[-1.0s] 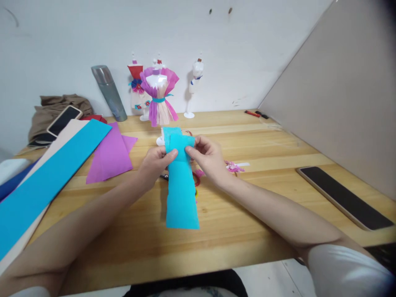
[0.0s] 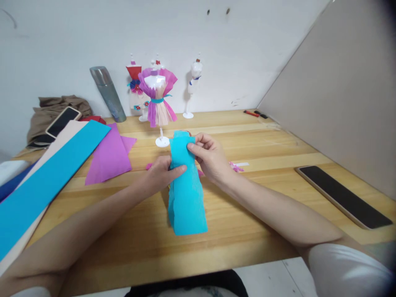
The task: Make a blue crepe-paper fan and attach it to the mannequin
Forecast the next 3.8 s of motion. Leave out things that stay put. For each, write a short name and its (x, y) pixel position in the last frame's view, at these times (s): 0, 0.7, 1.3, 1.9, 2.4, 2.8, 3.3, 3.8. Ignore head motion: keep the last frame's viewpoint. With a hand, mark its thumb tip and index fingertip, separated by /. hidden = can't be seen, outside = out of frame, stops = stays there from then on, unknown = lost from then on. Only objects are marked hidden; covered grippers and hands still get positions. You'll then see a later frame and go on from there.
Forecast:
short blue crepe-paper strip: (187, 184) (188, 174) (183, 168) (185, 168) (190, 159) (208, 133) (211, 126) (205, 122)
left hand: (191, 168)/(191, 171) (196, 172)/(193, 177) (190, 157)/(186, 160) (192, 162)/(192, 171) (200, 186)/(196, 183) unknown
right hand: (186, 144)/(195, 147) (186, 137)/(188, 127) (178, 127)/(183, 130) (178, 127)/(184, 132) (191, 113)/(194, 121) (232, 82)/(233, 97) (254, 76)/(250, 90) (249, 78)/(247, 90)

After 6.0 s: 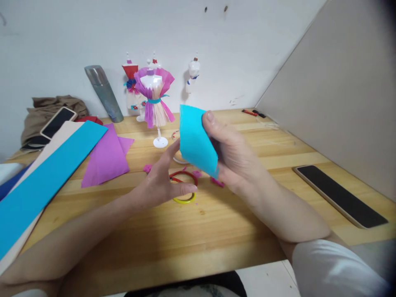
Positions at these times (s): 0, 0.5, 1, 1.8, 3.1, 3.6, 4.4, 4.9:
short blue crepe-paper strip: hidden (178, 158) (159, 153) (164, 145) (164, 150) (167, 150) (168, 147) (169, 147)
left hand: (199, 186)/(191, 144) (189, 164)/(188, 159) (162, 133)/(163, 140) (171, 143)/(160, 160) (165, 142)/(163, 147) (166, 141)/(160, 141) (164, 142)/(158, 144) (164, 142)/(157, 143)

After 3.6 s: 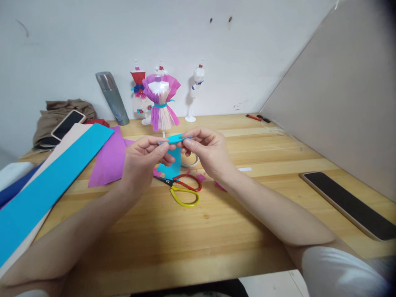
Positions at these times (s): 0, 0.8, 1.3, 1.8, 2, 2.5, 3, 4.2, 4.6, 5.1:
short blue crepe-paper strip: (173, 153) (174, 150) (175, 150) (173, 149) (172, 149) (173, 149) (173, 147) stops
left hand: (173, 143)/(166, 143) (171, 145)/(164, 146) (170, 144)/(163, 145) (167, 144)/(165, 135) (167, 144)/(167, 138) (168, 144)/(169, 142) (170, 142)/(163, 142) (171, 144)/(164, 146) stops
right hand: (180, 140)/(182, 140) (177, 143)/(187, 144) (179, 144)/(190, 146) (180, 144)/(182, 137) (180, 143)/(180, 138) (180, 141)/(183, 141) (178, 142)/(186, 142) (178, 144)/(184, 140) (178, 143)/(184, 143) (179, 144)/(186, 145)

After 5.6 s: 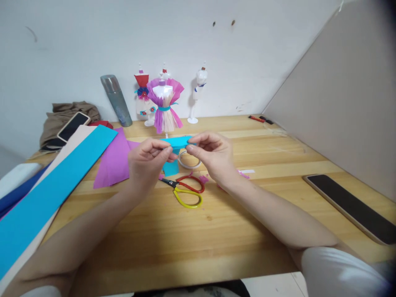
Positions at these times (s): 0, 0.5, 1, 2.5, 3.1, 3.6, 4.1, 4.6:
left hand: (173, 148)/(168, 148) (175, 143)/(168, 146) (165, 141)/(166, 135) (171, 139)/(166, 141) (173, 140)/(166, 141) (167, 145)/(171, 141) (168, 143)/(170, 135) (166, 143)/(169, 142)
right hand: (184, 147)/(188, 143) (182, 146)/(184, 138) (177, 140)/(177, 133) (180, 141)/(185, 140) (180, 140)/(185, 140) (182, 142)/(177, 138) (182, 141)/(177, 140) (182, 142)/(179, 141)

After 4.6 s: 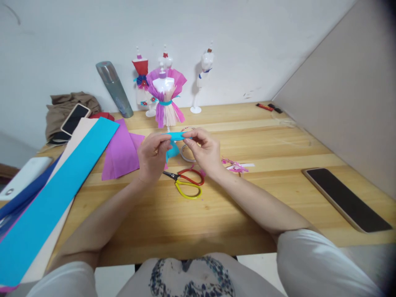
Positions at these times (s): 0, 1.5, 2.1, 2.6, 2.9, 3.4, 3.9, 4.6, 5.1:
left hand: (168, 141)/(171, 139) (170, 142)/(173, 136) (170, 142)/(174, 138) (170, 142)/(172, 138) (171, 142)/(171, 135) (172, 143)/(173, 140) (173, 142)/(171, 140) (175, 142)/(170, 142) (157, 131)/(163, 137)
right hand: (183, 139)/(180, 138) (184, 141)/(180, 136) (185, 141)/(181, 135) (184, 141)/(183, 139) (184, 142)/(183, 140) (184, 141)/(184, 140) (185, 142)/(190, 142) (186, 144)/(182, 140) (189, 143)/(185, 137)

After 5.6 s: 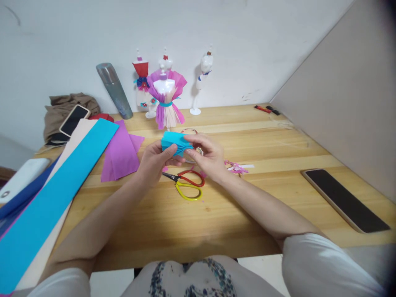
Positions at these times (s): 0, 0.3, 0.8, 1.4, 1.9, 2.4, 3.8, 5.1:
short blue crepe-paper strip: (176, 144) (176, 144) (176, 144) (189, 141) (191, 142) (178, 148) (178, 139) (178, 140)
left hand: (182, 146)/(180, 147) (181, 144)/(180, 146) (180, 147)/(178, 147) (187, 167)/(184, 162) (185, 176)/(193, 162) (182, 152)/(182, 154) (183, 150)/(178, 142) (178, 146)/(173, 144)
right hand: (184, 149)/(180, 140) (181, 153)/(180, 134) (189, 150)/(181, 132) (209, 126)/(197, 118) (209, 124)/(196, 118) (189, 135)/(182, 131) (185, 144)/(187, 142) (182, 148)/(183, 143)

